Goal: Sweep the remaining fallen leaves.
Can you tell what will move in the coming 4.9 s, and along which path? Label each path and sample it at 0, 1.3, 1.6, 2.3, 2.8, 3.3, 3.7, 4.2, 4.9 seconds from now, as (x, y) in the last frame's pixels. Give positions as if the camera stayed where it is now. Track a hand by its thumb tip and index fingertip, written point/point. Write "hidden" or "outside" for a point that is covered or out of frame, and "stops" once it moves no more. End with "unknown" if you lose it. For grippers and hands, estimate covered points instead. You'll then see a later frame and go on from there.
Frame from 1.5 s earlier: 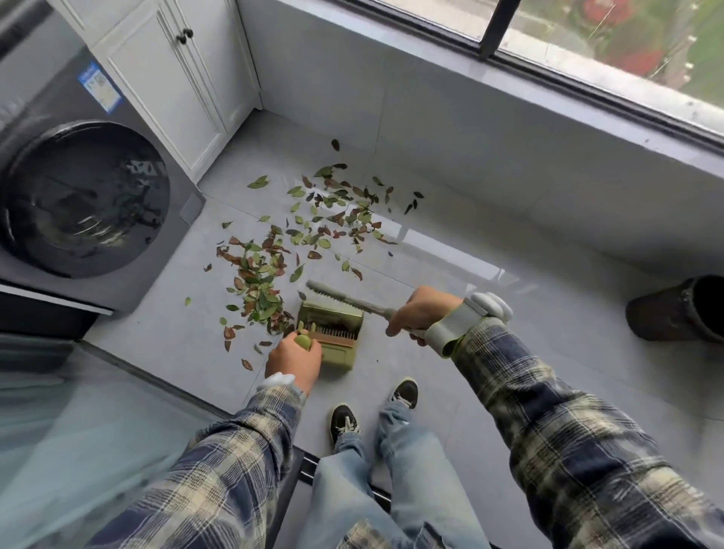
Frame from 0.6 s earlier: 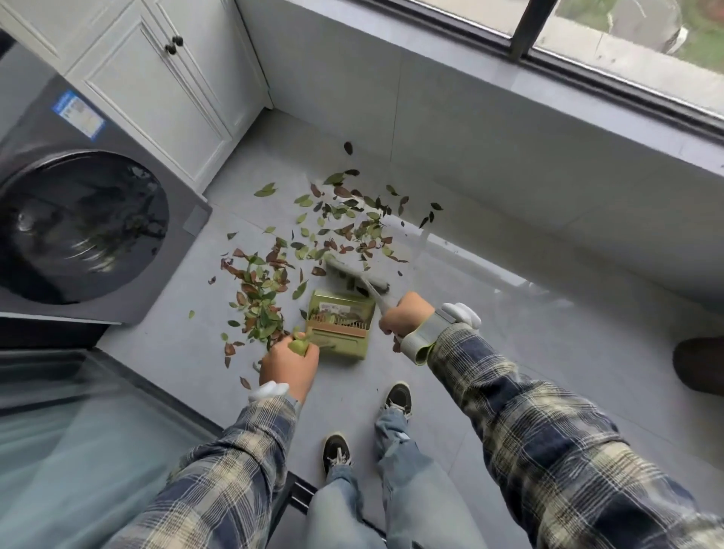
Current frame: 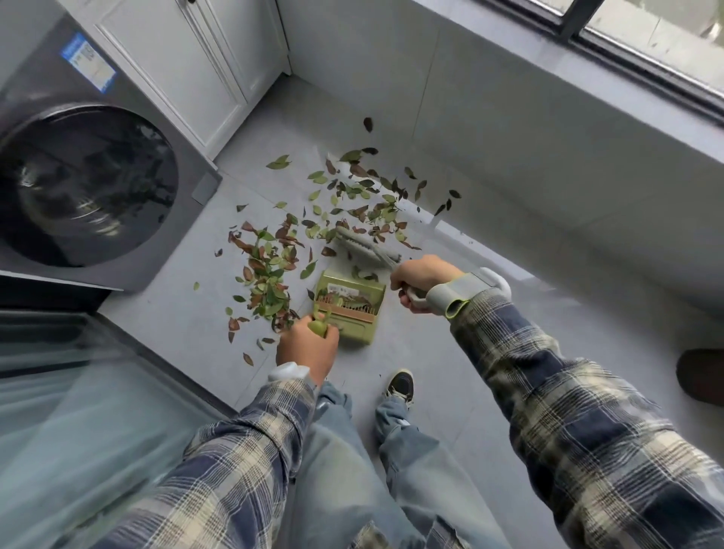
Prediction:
grey broom: (369, 250) (352, 234) (348, 272) (357, 227) (353, 254) (355, 262) (352, 250) (350, 290) (355, 297)
right hand: (402, 290)/(402, 285) (385, 271)/(388, 274) (391, 293)/(393, 297) (386, 281)/(387, 284) (401, 276)/(402, 275) (396, 300)/(396, 306) (396, 276)/(396, 283) (408, 302)/(411, 307) (421, 315)/(422, 317)

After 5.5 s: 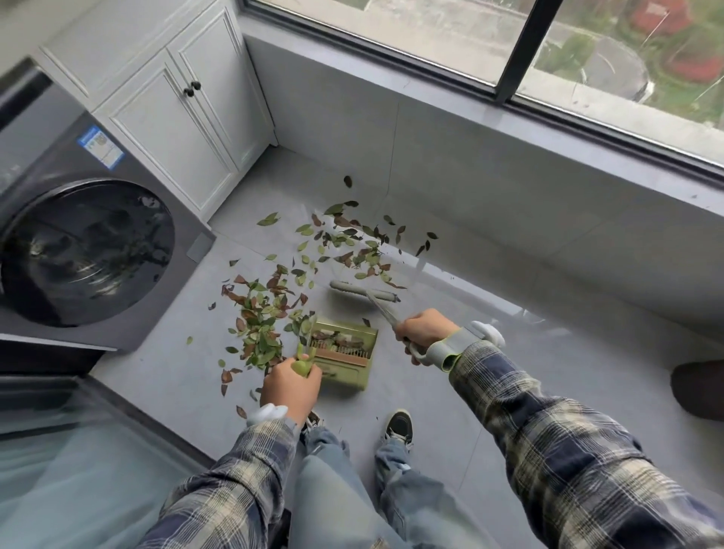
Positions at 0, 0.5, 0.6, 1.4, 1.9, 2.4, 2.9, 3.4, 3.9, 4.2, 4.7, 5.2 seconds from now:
green long-handled dustpan: (339, 354) (348, 352) (349, 353) (358, 360) (380, 331) (347, 282) (346, 261) (353, 262) (352, 260) (351, 261) (356, 259) (358, 263)
grey broom: (369, 295) (361, 328) (365, 320) (374, 344) (414, 277) (387, 241) (389, 197) (369, 233) (370, 212) (365, 223) (374, 227) (385, 218)
green and brown fallen leaves: (303, 284) (308, 283) (313, 284) (313, 284) (313, 284) (300, 245) (301, 237) (306, 245) stops
left hand: (311, 369)/(309, 380) (315, 366)/(315, 377) (312, 366)/(310, 382) (333, 373)/(333, 383) (348, 335)/(344, 347) (326, 289)/(322, 298) (337, 268)/(334, 272) stops
right hand: (405, 337)/(405, 344) (414, 342)/(415, 346) (416, 342)/(416, 347) (431, 351)/(430, 354) (437, 318)/(442, 323) (394, 284)/(397, 287) (393, 254)/(391, 252) (387, 282)/(386, 283) (385, 273)/(388, 266) (398, 284)/(397, 286) (417, 269)/(417, 271) (434, 259)/(429, 263)

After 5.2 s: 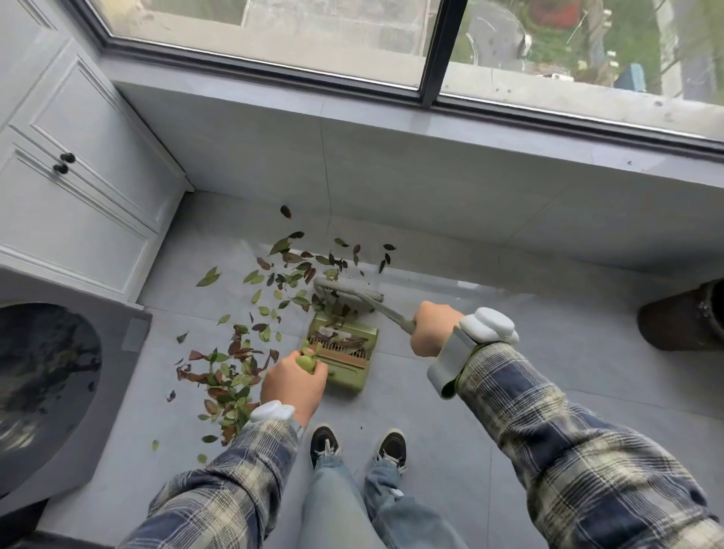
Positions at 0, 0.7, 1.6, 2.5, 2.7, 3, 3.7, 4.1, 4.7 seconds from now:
green long-handled dustpan: (338, 353) (339, 354) (340, 354) (371, 365) (375, 340) (359, 295) (331, 240) (326, 239) (329, 246)
grey broom: (355, 295) (354, 297) (359, 300) (419, 336) (413, 296) (388, 233) (338, 175) (333, 204) (339, 223)
green and brown fallen leaves: (266, 328) (265, 331) (262, 332) (264, 317) (264, 317) (264, 317) (254, 294) (250, 296) (248, 293)
left hand: (318, 362)/(311, 378) (317, 361)/(311, 375) (318, 360)/(313, 375) (334, 370)/(332, 386) (338, 344)/(336, 357) (328, 303)/(325, 313) (316, 262)/(312, 272) (315, 257)/(312, 265) (316, 256)/(312, 263)
right hand: (426, 332)/(420, 335) (432, 334)/(427, 340) (422, 352)/(418, 353) (507, 384)/(501, 370) (494, 354)/(487, 343) (462, 284)/(460, 283) (393, 218)/(397, 218) (389, 236)/(392, 233) (400, 241)/(397, 248)

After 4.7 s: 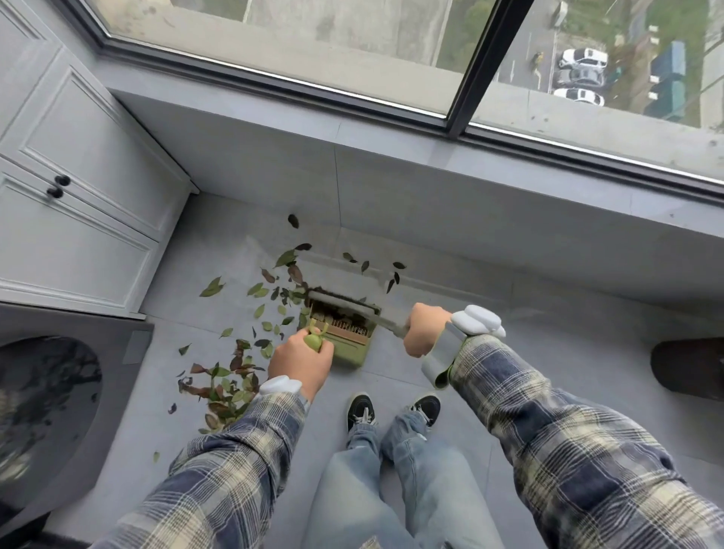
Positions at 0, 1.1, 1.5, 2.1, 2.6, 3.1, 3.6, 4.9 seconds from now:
green long-handled dustpan: (338, 329) (345, 335) (344, 332) (349, 334) (349, 341) (353, 369) (363, 443) (356, 436)
grey broom: (351, 307) (351, 294) (361, 254) (370, 262) (397, 299) (421, 316) (424, 369) (375, 417)
green and brown fallen leaves: (251, 340) (257, 342) (256, 340) (261, 346) (259, 351) (261, 383) (269, 438) (247, 467)
left hand: (323, 340)/(319, 350) (326, 342)/(319, 355) (329, 341)/(324, 353) (329, 344)/(324, 353) (326, 343)/(321, 355) (323, 378)/(318, 388) (326, 461)/(319, 484) (340, 454)/(336, 462)
right hand: (417, 337)/(413, 340) (431, 323)/(426, 321) (400, 316)/(404, 319) (439, 310)/(436, 312) (439, 357)/(451, 349) (466, 388)/(473, 383) (473, 442)/(475, 422) (466, 453)/(463, 443)

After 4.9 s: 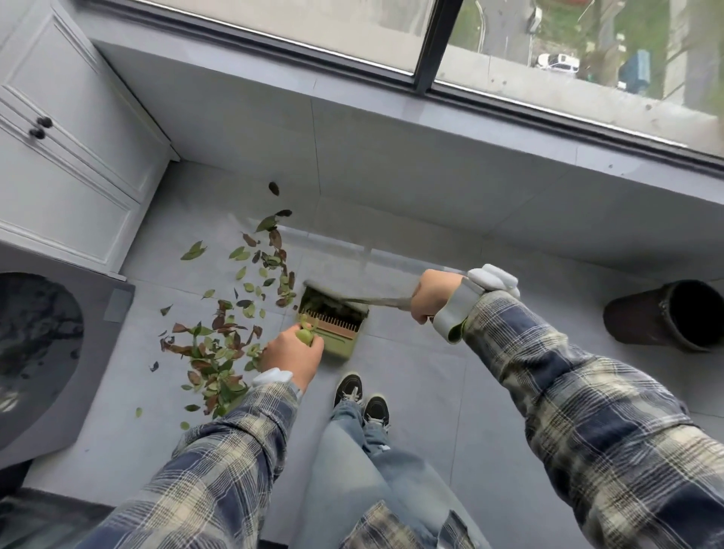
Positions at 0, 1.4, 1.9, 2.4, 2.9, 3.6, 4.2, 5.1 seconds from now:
green long-handled dustpan: (329, 323) outside outside outside outside outside outside outside
grey broom: (345, 300) (280, 525) outside outside outside outside outside outside
green and brown fallen leaves: (232, 323) (229, 520) outside outside outside outside outside outside
left hand: (315, 336)/(312, 345) outside outside outside outside outside outside outside
right hand: (423, 322)/(421, 319) (375, 542)/(380, 514) outside outside outside outside outside outside

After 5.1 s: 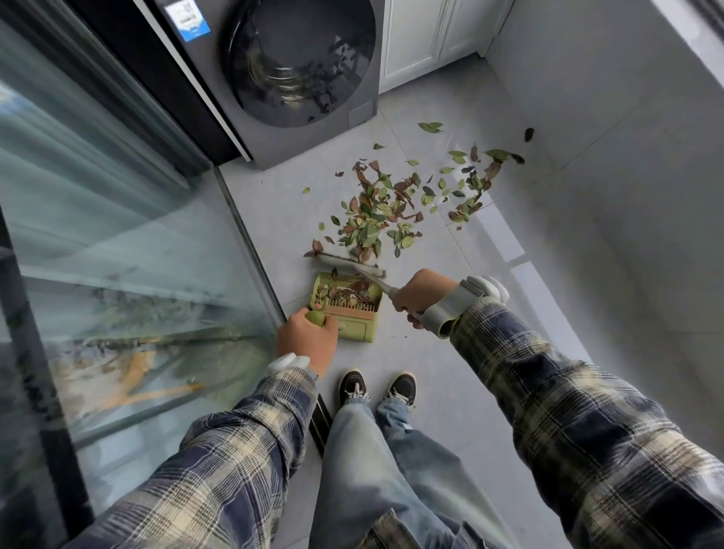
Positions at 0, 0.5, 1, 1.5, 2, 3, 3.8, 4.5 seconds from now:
grey broom: (354, 267) (353, 244) (350, 274) (357, 231) (352, 269) (357, 268) (358, 272) (360, 293)
right hand: (397, 301)/(404, 304) (407, 277)/(412, 276) (411, 294)/(416, 295) (402, 272)/(408, 270) (410, 293)/(413, 293) (421, 280)/(425, 281) (413, 277)/(424, 277) (412, 300)/(420, 296)

